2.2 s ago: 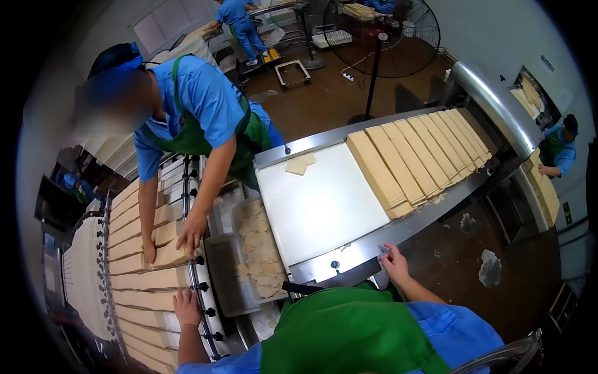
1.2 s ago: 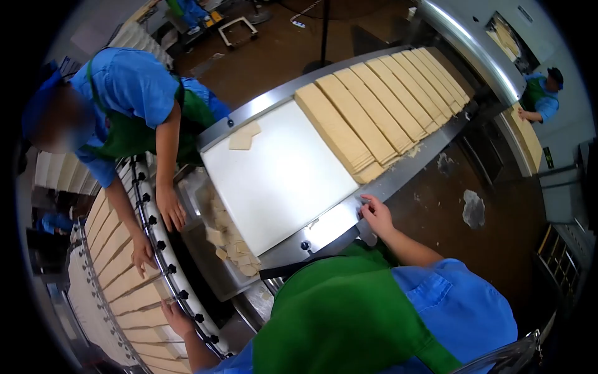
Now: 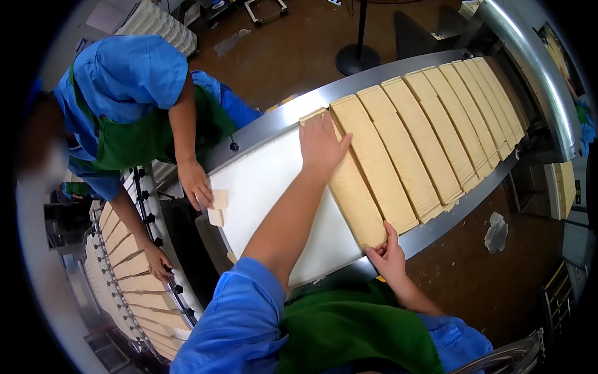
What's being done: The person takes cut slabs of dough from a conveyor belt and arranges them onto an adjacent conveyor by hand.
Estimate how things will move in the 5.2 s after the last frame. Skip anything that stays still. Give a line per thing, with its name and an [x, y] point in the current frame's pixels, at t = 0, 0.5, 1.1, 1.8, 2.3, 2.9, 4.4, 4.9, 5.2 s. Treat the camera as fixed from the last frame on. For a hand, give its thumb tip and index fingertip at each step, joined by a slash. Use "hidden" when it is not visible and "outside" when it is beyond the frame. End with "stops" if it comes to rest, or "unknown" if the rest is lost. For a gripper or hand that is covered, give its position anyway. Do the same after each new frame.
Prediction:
long dough slab: [349, 187] [291, 227] [225, 304] [184, 336] [175, 338] [171, 330] stops
long dough slab: [402, 152] [402, 152] [402, 152] [402, 152] [402, 152] [402, 152] [297, 234] [252, 293] [210, 349]
left hand: [348, 138]/[326, 114] [257, 197]/[234, 191] [208, 311]/[193, 301] [168, 336]/[158, 336] [196, 347]/[188, 340] [193, 328]/[188, 323] [250, 204]/[227, 199] [223, 307]/[203, 292] [200, 357]/[181, 350]
right hand: [366, 250]/[386, 224] [337, 267]/[348, 236] [285, 304]/[271, 285] [191, 348]/[185, 337] [202, 344]/[190, 331] [345, 281]/[362, 259] [345, 269]/[345, 237] [292, 310]/[288, 289] [238, 361]/[219, 347]

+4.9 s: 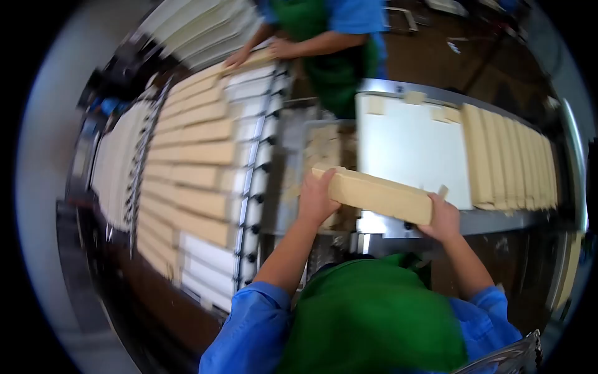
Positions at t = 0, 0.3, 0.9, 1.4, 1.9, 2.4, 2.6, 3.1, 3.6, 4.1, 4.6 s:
long dough slab: [378, 196] [261, 252] [199, 252] [190, 247] stops
long dough slab: [492, 159] [492, 159] [492, 159] [492, 159] [492, 159] [492, 159] [464, 167] [456, 167] [412, 184] [304, 246] [220, 280]
left hand: [336, 200]/[333, 171] [233, 259]/[215, 237] [189, 249]/[180, 242] [220, 267]/[207, 255] [268, 223]/[258, 203] [484, 150]/[488, 119] [481, 132]/[475, 107] [469, 130]/[459, 110] [389, 187]/[383, 147] [256, 266]/[241, 241] [197, 277]/[190, 263]
right hand: [415, 222]/[427, 196] [313, 271]/[310, 240] [211, 268]/[216, 251] [229, 267]/[219, 249] [378, 230]/[390, 205] [463, 219]/[485, 211] [470, 204]/[489, 198] [470, 201]/[481, 192] [445, 208]/[453, 182] [353, 268]/[352, 236] [221, 309]/[223, 291]

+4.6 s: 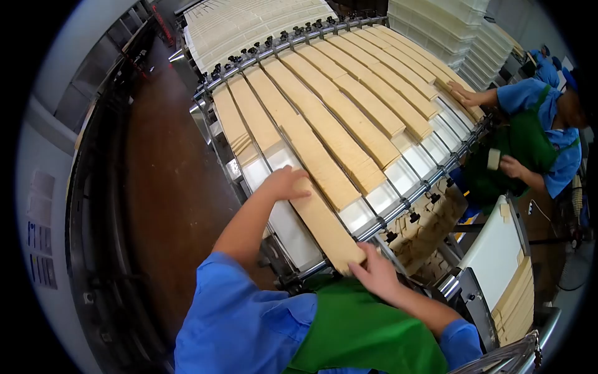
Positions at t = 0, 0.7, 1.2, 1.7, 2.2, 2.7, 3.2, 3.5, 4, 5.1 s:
long dough slab: [324, 222] [298, 184] hidden hidden hidden hidden hidden [296, 179] stops
long dough slab: [515, 301] [515, 301] [515, 301] [515, 301] [512, 292] [506, 282] [496, 272] [428, 264] [286, 231] [251, 170]
left hand: [303, 197]/[305, 176] [322, 236]/[325, 215] [423, 248]/[435, 229] [531, 289]/[543, 278] [525, 280]/[530, 269] [510, 249]/[511, 234] [479, 259]/[492, 240] [388, 253]/[399, 226] [280, 193]/[268, 177] [255, 149]/[245, 137]
right hand: [350, 265]/[361, 247] [356, 245]/[358, 226] [472, 286]/[479, 278] [495, 317]/[500, 322] [498, 312]/[501, 316] [495, 308]/[502, 300] [494, 297]/[503, 290] [439, 300]/[459, 274] [318, 278]/[330, 260] [278, 221]/[290, 205]

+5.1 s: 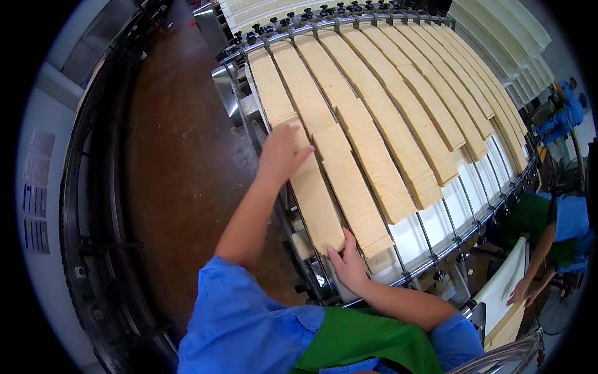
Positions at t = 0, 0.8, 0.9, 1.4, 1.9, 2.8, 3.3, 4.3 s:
long dough slab: [313, 192] [310, 175] [310, 173] [299, 148] stops
long dough slab: [500, 336] [500, 336] [500, 336] [500, 336] [500, 336] [502, 320] [500, 302] [494, 206]
small dough offcut: hidden [363, 276] [397, 282] hidden hidden hidden hidden hidden
left hand: [311, 153]/[297, 132] [330, 245]/[331, 212] [326, 245]/[331, 216] [411, 239]/[423, 217] [518, 314]/[533, 303] [519, 308]/[524, 298] [505, 293]/[519, 273] [480, 165]/[458, 149]
right hand: [330, 251]/[344, 230] [363, 286]/[374, 256] [396, 293]/[408, 267] [472, 314]/[481, 304] [483, 344]/[487, 348] [490, 340]/[492, 340] [487, 330]/[499, 323] [500, 246]/[515, 231]

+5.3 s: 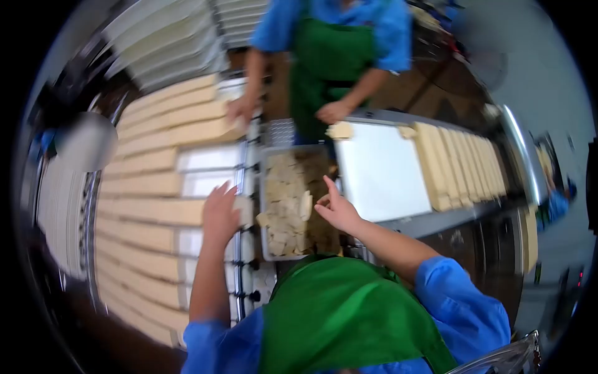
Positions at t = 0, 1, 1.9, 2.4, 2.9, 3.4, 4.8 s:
long dough slab: [198, 212] [174, 211] stops
left hand: [234, 210]/[234, 189] [238, 211]/[240, 199] [236, 208]/[237, 199] [234, 209]/[235, 199] [234, 209]/[236, 200] [233, 209]/[234, 198] [228, 212]/[231, 202]
right hand: [317, 208]/[326, 179] [404, 276]/[405, 276] [398, 252]/[399, 251] [395, 254]/[396, 253] [395, 258]/[396, 256] [397, 266]/[398, 263] [401, 283]/[402, 278]

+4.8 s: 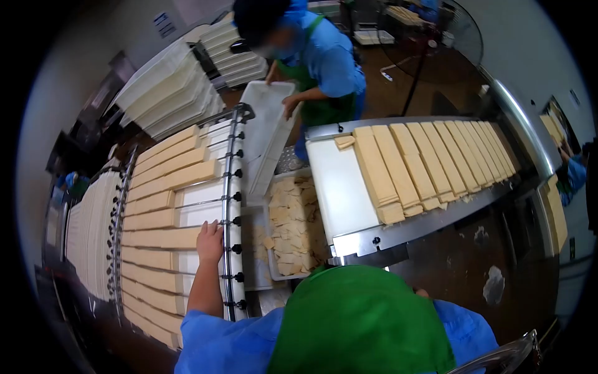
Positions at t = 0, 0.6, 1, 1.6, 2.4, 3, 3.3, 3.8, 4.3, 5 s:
long dough slab: [376, 170] [376, 170] [371, 180] [368, 185] [325, 210] [216, 261] [197, 264] [182, 262] stops
small dough offcut: hidden hidden hidden hidden hidden hidden [230, 262] [305, 221] hidden hidden
left hand: [220, 237]/[221, 228] [263, 214]/[253, 195] [376, 149]/[367, 129] [372, 143]/[361, 129] [288, 216]/[284, 192] [191, 266]/[177, 251] [220, 273]/[207, 253] [237, 269]/[238, 256] [236, 266]/[236, 256] [326, 193]/[309, 168]
right hand: [406, 294]/[409, 288] [403, 253]/[408, 236] [386, 225]/[399, 207] [386, 217]/[393, 203] [358, 230]/[365, 205] [224, 270]/[227, 246] [228, 266]/[223, 248] [311, 227]/[319, 208] [401, 234]/[403, 223] [419, 209]/[429, 197]

